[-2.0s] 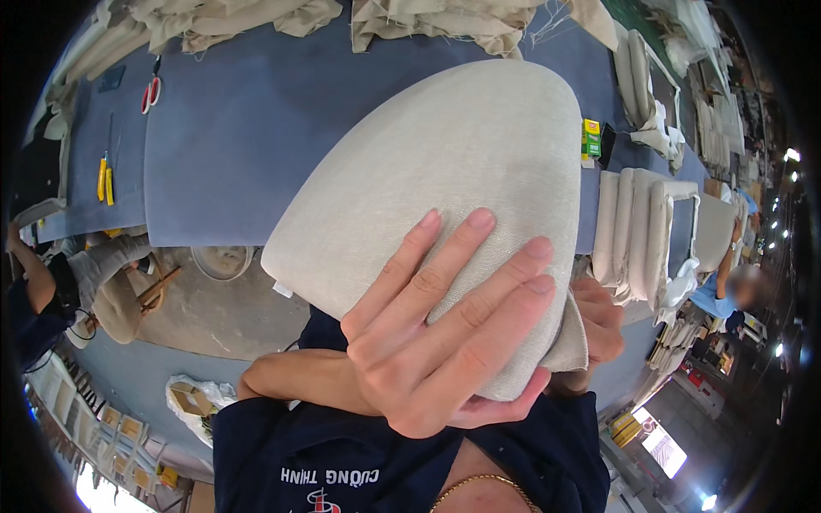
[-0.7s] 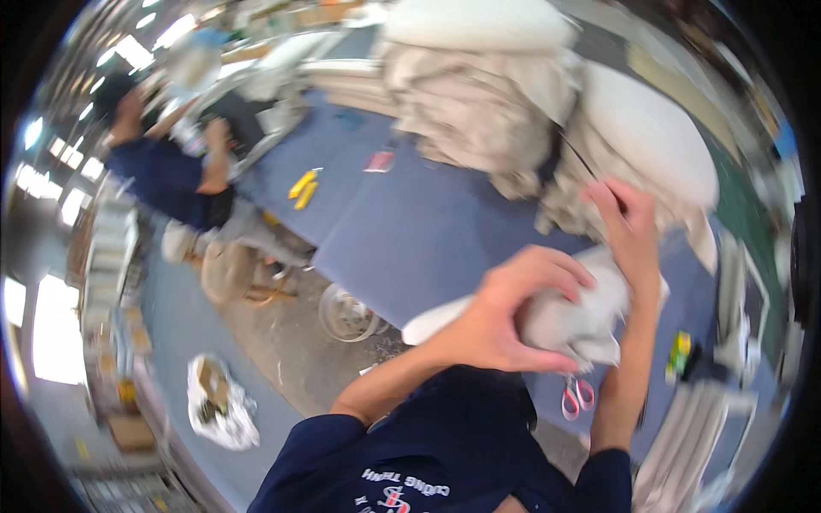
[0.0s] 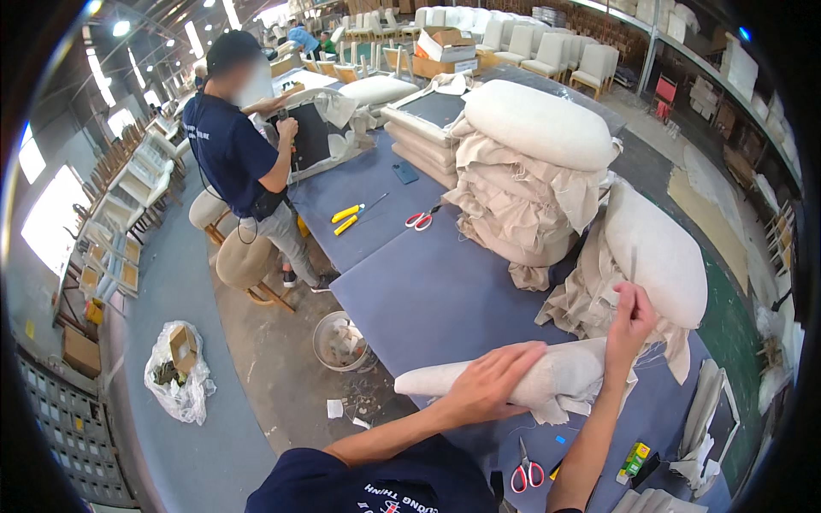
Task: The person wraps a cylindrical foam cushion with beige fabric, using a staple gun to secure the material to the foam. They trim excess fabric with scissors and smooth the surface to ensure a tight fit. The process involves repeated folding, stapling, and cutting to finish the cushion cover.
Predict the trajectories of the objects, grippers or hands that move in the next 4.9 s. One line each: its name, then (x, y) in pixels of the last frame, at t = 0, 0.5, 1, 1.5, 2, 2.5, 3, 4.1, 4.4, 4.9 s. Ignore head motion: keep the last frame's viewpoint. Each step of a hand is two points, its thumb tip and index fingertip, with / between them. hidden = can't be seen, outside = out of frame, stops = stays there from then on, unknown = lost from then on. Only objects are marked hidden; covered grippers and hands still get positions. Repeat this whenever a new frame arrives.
beige fabric-covered seat cushion: (532, 377) (552, 359) (557, 347) (560, 340) (551, 336) (556, 342) (573, 354) (589, 374) (583, 352) (559, 337)
thin dark metal tucking tool: (632, 269) (576, 398) (586, 441) (626, 363) (605, 342) (602, 342) hidden (610, 435) (607, 426) hidden
left hand: (527, 406)/(543, 347) (536, 369)/(543, 310) (515, 335)/(509, 306) (531, 322)/(525, 289) (520, 317)/(514, 285) (529, 358)/(516, 314) (552, 347)/(540, 309) (589, 354)/(599, 338) (594, 315)/(591, 311) (589, 285)/(587, 292)
right hand: (630, 288)/(618, 294) (572, 400)/(556, 408) (579, 445)/(567, 449) (614, 364)/(622, 360) (597, 347)/(607, 344) (599, 344)/(604, 337) (627, 395)/(622, 387) (614, 411)/(608, 393) (601, 398)/(598, 382) (593, 311)/(608, 297)

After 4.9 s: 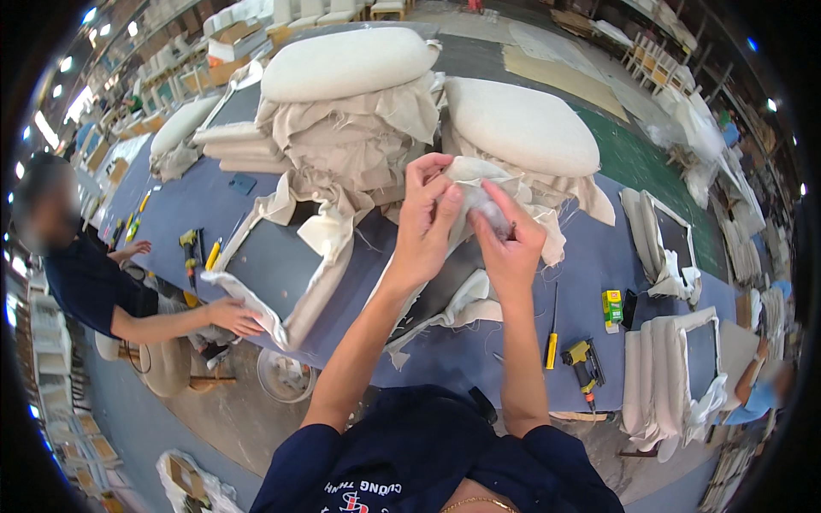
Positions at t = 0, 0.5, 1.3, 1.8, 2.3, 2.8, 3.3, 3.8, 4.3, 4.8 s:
beige fabric-covered seat cushion: (459, 256) (432, 267) (407, 287) (432, 259) (447, 247) (451, 253) (453, 258) (458, 257) (477, 262) (489, 262)
thin dark metal tucking tool: hidden hidden (501, 265) (484, 336) (479, 324) (492, 229) (475, 245) (476, 237) (492, 271) (518, 297)
tuft of white stuffing: (485, 209) (440, 336) (528, 213) (525, 221) (521, 229) (517, 237) (457, 227) hidden hidden hidden
left hand: (458, 189)/(462, 196) (455, 180)/(451, 188) (496, 212)/(487, 214) (437, 181)/(439, 194) (430, 174)/(432, 193) (452, 191)/(440, 164) (443, 192)/(434, 161) (458, 222)/(458, 214) (483, 237)/(476, 227) (515, 276)/(501, 272)
right hand: (479, 211)/(487, 188) (452, 343)/(446, 338) (510, 207)/(516, 200) (504, 287)/(497, 298) (467, 326)/(463, 323) (535, 226)/(529, 218) (488, 266)/(487, 258) (481, 258)/(480, 258) (495, 295)/(492, 301) (509, 287)/(509, 285)

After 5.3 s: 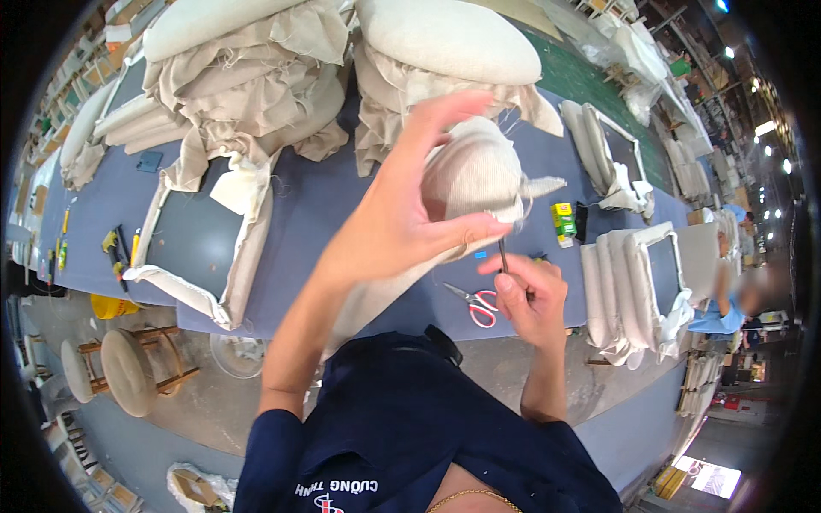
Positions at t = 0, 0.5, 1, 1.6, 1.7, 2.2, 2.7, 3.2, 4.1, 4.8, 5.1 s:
beige fabric-covered seat cushion: (449, 205) (457, 227) (467, 227) (487, 227) (486, 225) (481, 229) (493, 230) (485, 234) (466, 244) (362, 235) (374, 247)
thin dark metal tucking tool: (503, 256) (530, 281) hidden hidden hidden hidden (503, 294) (527, 298) hidden (476, 287) (479, 261)
left hand: (501, 227)/(498, 138) (529, 266)/(543, 229) (549, 269)/(551, 239) (546, 261)/(549, 241) (541, 253)/(543, 234) (543, 249)/(543, 233) (535, 232)/(531, 223) (535, 259)/(551, 244) (546, 266)/(551, 252) (393, 293)/(338, 192) (398, 291)/(296, 235)
right hand: (494, 277)/(483, 269) (516, 287)/(513, 277) (529, 299)/(525, 309) (502, 297)/(494, 297) (505, 295)/(502, 287) (499, 287)/(499, 277) (496, 304)/(496, 293) (521, 300)/(514, 297) (507, 304)/(503, 300) (478, 315)/(471, 312) (490, 284)/(481, 284)

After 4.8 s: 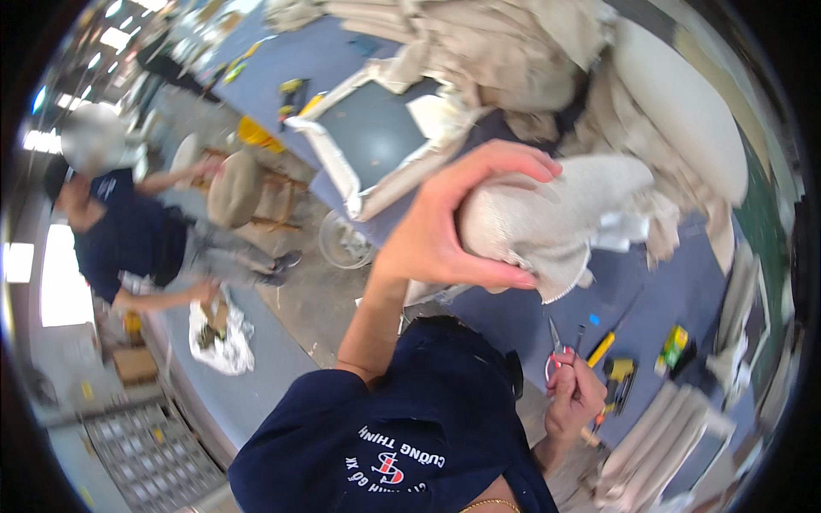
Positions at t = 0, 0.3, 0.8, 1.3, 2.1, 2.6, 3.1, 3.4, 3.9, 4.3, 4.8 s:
beige fabric-covered seat cushion: (539, 224) (539, 242) (613, 263) (674, 277) (630, 305) (579, 282) (537, 313) (553, 301) (596, 312) (592, 318) (601, 315)
thin dark metal tucking tool: (577, 341) (597, 323) (647, 331) (642, 330) (651, 343) (642, 331) (635, 335) (629, 366) (621, 398) (620, 404) (613, 400)
left hand: (525, 290)/(544, 176) (527, 292)/(485, 184) (590, 288)/(592, 207) (660, 290)/(649, 271) (646, 336)/(680, 258) (542, 313)/(556, 253) (566, 349)/(620, 255) (655, 336)/(675, 326) (642, 359)/(674, 355) (638, 364)/(673, 360) (639, 360)/(686, 355)
right hand: (561, 364)/(557, 357) (590, 348)/(583, 343) (639, 354)/(637, 343) (641, 357)/(639, 345) (639, 357)/(643, 342) (634, 345)/(634, 329) (629, 347)/(622, 338) (623, 370)/(620, 359) (609, 402)/(621, 385) (611, 398)/(617, 389) (602, 392)/(611, 383)

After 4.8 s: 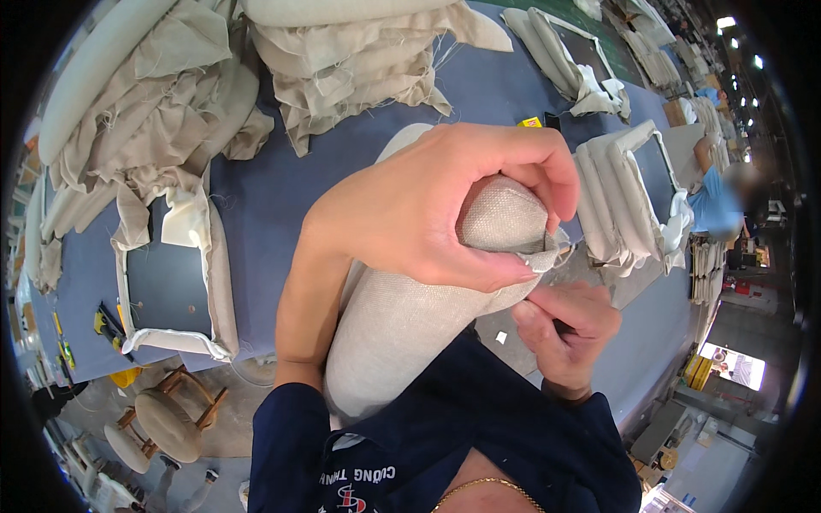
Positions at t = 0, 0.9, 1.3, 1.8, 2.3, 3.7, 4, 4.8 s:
beige fabric-covered seat cushion: (423, 282) (415, 285) (245, 301) (302, 374) (380, 345) (437, 374) (446, 357) (444, 353)
thin dark metal tucking tool: (529, 300) (495, 321) (468, 292) (443, 315) (426, 346) hidden hidden hidden
left hand: (509, 266)/(555, 208) (456, 300)/(514, 218) (252, 334)/(149, 229) (360, 442)/(215, 386) (397, 406)/(382, 390) (533, 406)/(483, 382) (556, 400)/(500, 368) (549, 393)/(509, 370)
right hand: (510, 306)/(509, 290) (488, 330)/(488, 315) (476, 307)/(470, 305) (460, 305)/(454, 296) (433, 325)/(430, 314) (526, 349)/(529, 331) (536, 338)/(539, 324) (533, 348)/(531, 325)

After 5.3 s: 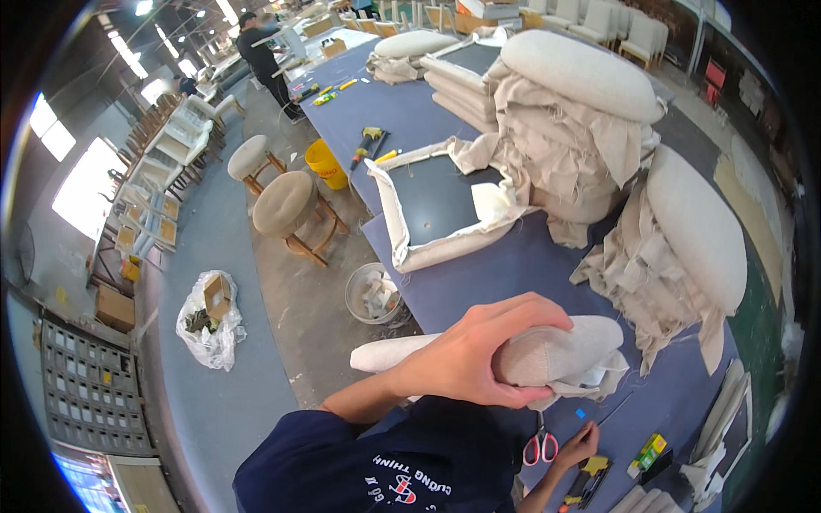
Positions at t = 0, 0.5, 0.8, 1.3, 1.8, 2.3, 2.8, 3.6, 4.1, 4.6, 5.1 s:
beige fabric-covered seat cushion: (532, 355) (509, 378) (538, 386) (586, 338) (574, 324) (578, 320) (567, 321) (593, 289) (576, 298) (573, 302) (587, 302)
thin dark metal tucking tool: (603, 419) hidden hidden hidden (581, 423) stops
left hand: (538, 394)/(569, 325) (472, 417)/(477, 360) (495, 422)/(515, 366) (557, 368)/(584, 315) (524, 363)/(564, 321) (509, 354)/(554, 323) (495, 340)/(547, 313) (525, 302)/(549, 264) (528, 304)/(548, 257) (538, 308)/(557, 260) (528, 311)/(551, 263)
right hand: (589, 423)/(589, 423) (614, 349)/(600, 336) (607, 405)/(600, 395) (630, 315)/(627, 294) (581, 379)/(580, 359) (552, 363)/(556, 362) (532, 350)/(527, 335) (582, 409)/(594, 402) (562, 431)/(575, 433) (578, 453)/(585, 452) (585, 472)/(596, 474)

